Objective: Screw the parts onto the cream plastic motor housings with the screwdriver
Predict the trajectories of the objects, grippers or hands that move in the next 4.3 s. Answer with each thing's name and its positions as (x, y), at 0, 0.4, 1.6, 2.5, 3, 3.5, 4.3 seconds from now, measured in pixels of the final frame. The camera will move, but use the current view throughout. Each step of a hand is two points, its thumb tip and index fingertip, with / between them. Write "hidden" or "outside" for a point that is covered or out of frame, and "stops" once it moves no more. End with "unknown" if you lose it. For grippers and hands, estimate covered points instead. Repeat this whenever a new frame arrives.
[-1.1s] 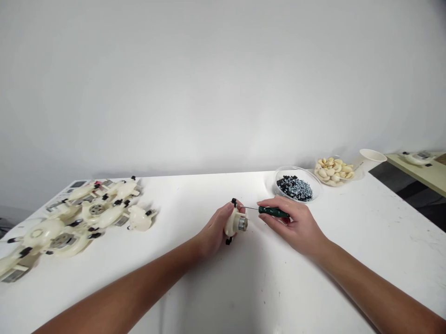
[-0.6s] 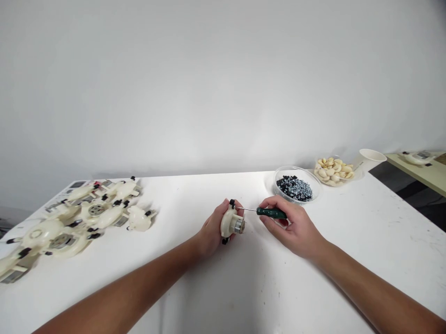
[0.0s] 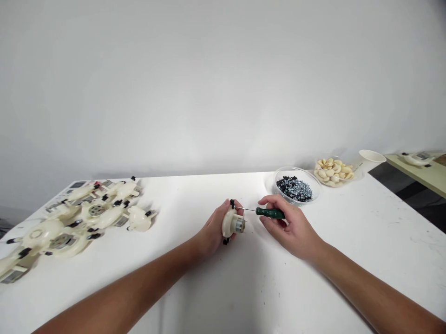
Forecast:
cream plastic motor housing: (232, 223) (232, 223) (233, 225) (231, 224) (233, 223) (238, 233) (233, 224)
left hand: (230, 198)/(241, 218) (229, 198)/(240, 219) (235, 204)/(240, 222) (229, 198)/(241, 219) (231, 198)/(242, 218) (238, 204)/(247, 229) (232, 198)/(242, 217)
right hand: (264, 219)/(260, 208) (273, 223)/(267, 210) (260, 219)/(257, 217) (261, 221)/(258, 215) (261, 220)/(258, 213) (265, 212)/(275, 229) (264, 219)/(261, 214)

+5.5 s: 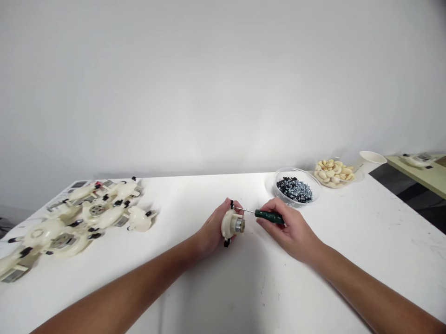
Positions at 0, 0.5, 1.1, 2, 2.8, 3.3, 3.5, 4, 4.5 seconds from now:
left hand: (230, 197)/(240, 217) (231, 201)/(243, 227) (228, 199)/(234, 212) (229, 197)/(237, 215) stops
right hand: (261, 220)/(262, 219) (260, 222)/(257, 221) (265, 214)/(263, 209) (262, 218)/(259, 211) stops

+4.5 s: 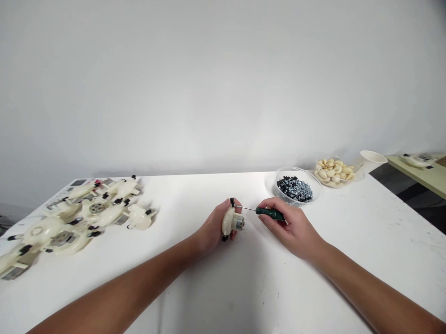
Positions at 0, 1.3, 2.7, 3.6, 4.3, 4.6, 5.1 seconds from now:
cream plastic motor housing: (231, 220) (232, 221) (234, 223) (239, 228) (234, 221) stops
green-handled screwdriver: (266, 212) (266, 214) (267, 216) (262, 234) (262, 216) (265, 213) (270, 218)
left hand: (230, 197)/(239, 217) (234, 204)/(240, 216) (245, 224)/(242, 221) (252, 241)/(246, 231) (246, 220)/(241, 220) (244, 216)/(240, 218) (238, 210)/(239, 215)
right hand: (262, 216)/(259, 212) (263, 218)/(259, 218) (261, 219)/(262, 224) (257, 221)/(262, 232) (261, 214)/(259, 225) (269, 212)/(258, 222) (262, 218)/(255, 222)

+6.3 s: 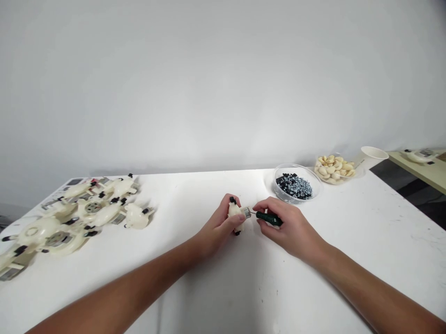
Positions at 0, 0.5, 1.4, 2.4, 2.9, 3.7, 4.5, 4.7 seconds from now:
cream plastic motor housing: (237, 214) (237, 213) (238, 216) (239, 226) (238, 219) (246, 208) stops
green-handled screwdriver: (265, 217) (266, 217) (264, 221) (264, 204) (260, 233) (275, 214) (273, 222) (274, 222)
left hand: (244, 213)/(240, 212) (246, 213)/(241, 213) (244, 210)/(243, 215) (238, 200)/(252, 220) (238, 199)/(244, 215) (246, 206)/(250, 213) (243, 200)/(249, 210) (244, 201)/(250, 209)
right hand: (263, 222)/(254, 214) (265, 220)/(259, 216) (258, 226)/(253, 221) (257, 215)/(258, 215) (253, 236)/(250, 229) (258, 214)/(261, 218) (262, 221)/(258, 226) (261, 221)/(260, 228)

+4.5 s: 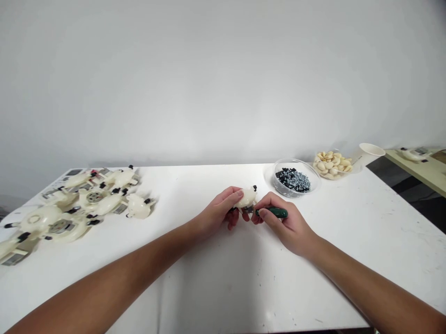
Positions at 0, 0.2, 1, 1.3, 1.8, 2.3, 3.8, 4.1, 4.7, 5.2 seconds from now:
cream plastic motor housing: (246, 199) (247, 199) (245, 201) (246, 201) (247, 201) (247, 201) (227, 187) (232, 187) (233, 189) (235, 193)
green-handled screwdriver: (272, 212) (272, 212) (273, 214) (274, 214) (275, 212) (275, 213) (277, 204) (281, 200) stops
left hand: (243, 191)/(249, 201) (244, 192)/(250, 200) (243, 193)/(247, 199) (242, 192)/(248, 199) (244, 192)/(249, 199) (243, 192)/(250, 199) (217, 174)/(242, 195) (226, 180)/(245, 192) (234, 187)/(247, 193) (238, 193)/(247, 196)
right hand: (261, 211)/(257, 216) (261, 211)/(259, 218) (261, 212)/(259, 220) (261, 211)/(260, 220) (261, 210)/(260, 219) (262, 210)/(259, 219) (281, 191)/(267, 204) (287, 190)/(275, 201) (270, 203)/(268, 196) (274, 199)/(273, 195)

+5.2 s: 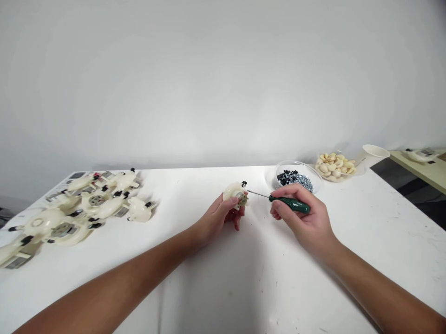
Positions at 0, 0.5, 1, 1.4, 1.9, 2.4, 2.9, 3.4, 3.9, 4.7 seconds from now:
green-handled screwdriver: (283, 201) (276, 207) (269, 217) (275, 216) (270, 217) (269, 221) (273, 220) (264, 220) (277, 211) (277, 193)
left hand: (239, 197)/(248, 199) (231, 186)/(247, 196) (237, 195)/(249, 204) (225, 184)/(245, 197) (226, 182)/(246, 196) (234, 193)/(251, 205) (228, 188)/(249, 204) (232, 191)/(250, 206) (235, 192)/(246, 210) (228, 187)/(247, 210)
right hand: (276, 202)/(274, 199) (270, 209)/(267, 204) (263, 220)/(263, 220) (269, 218)/(268, 218) (265, 223)/(260, 219) (263, 226)/(257, 225) (267, 223)/(263, 224) (257, 226)/(252, 223) (274, 211)/(270, 209) (278, 197)/(278, 192)

